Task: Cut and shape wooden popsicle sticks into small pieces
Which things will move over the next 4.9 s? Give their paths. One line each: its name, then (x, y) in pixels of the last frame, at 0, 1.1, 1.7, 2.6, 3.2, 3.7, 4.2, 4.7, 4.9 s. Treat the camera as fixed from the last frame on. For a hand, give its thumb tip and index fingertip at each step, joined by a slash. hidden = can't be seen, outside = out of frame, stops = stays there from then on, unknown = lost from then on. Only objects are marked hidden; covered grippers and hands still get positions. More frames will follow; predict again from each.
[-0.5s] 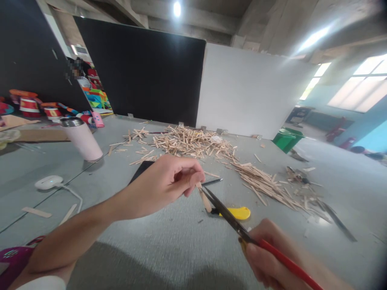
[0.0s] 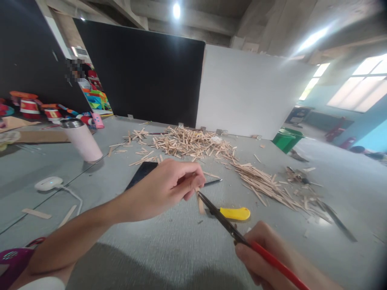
scissors with red and yellow handles: (237, 236) (248, 221) (239, 222) (237, 222) (237, 221) (236, 223) (235, 225) stops
wooden popsicle stick: (200, 201) (209, 167) (210, 168) (210, 169) (209, 169) (208, 167) (209, 168) (209, 171) (208, 171)
left hand: (207, 179)/(193, 195) (214, 180)/(218, 171) (215, 187)/(218, 176) (210, 189)/(217, 182) (207, 185)/(205, 190) (211, 184)/(211, 183) (211, 188)/(209, 184) (215, 190)/(213, 186) (216, 191)/(213, 186)
right hand: (230, 247)/(250, 265) (255, 223)/(258, 260) (244, 224)/(247, 260) (235, 223)/(250, 267) (240, 222)/(257, 273) (237, 226)/(247, 265) unknown

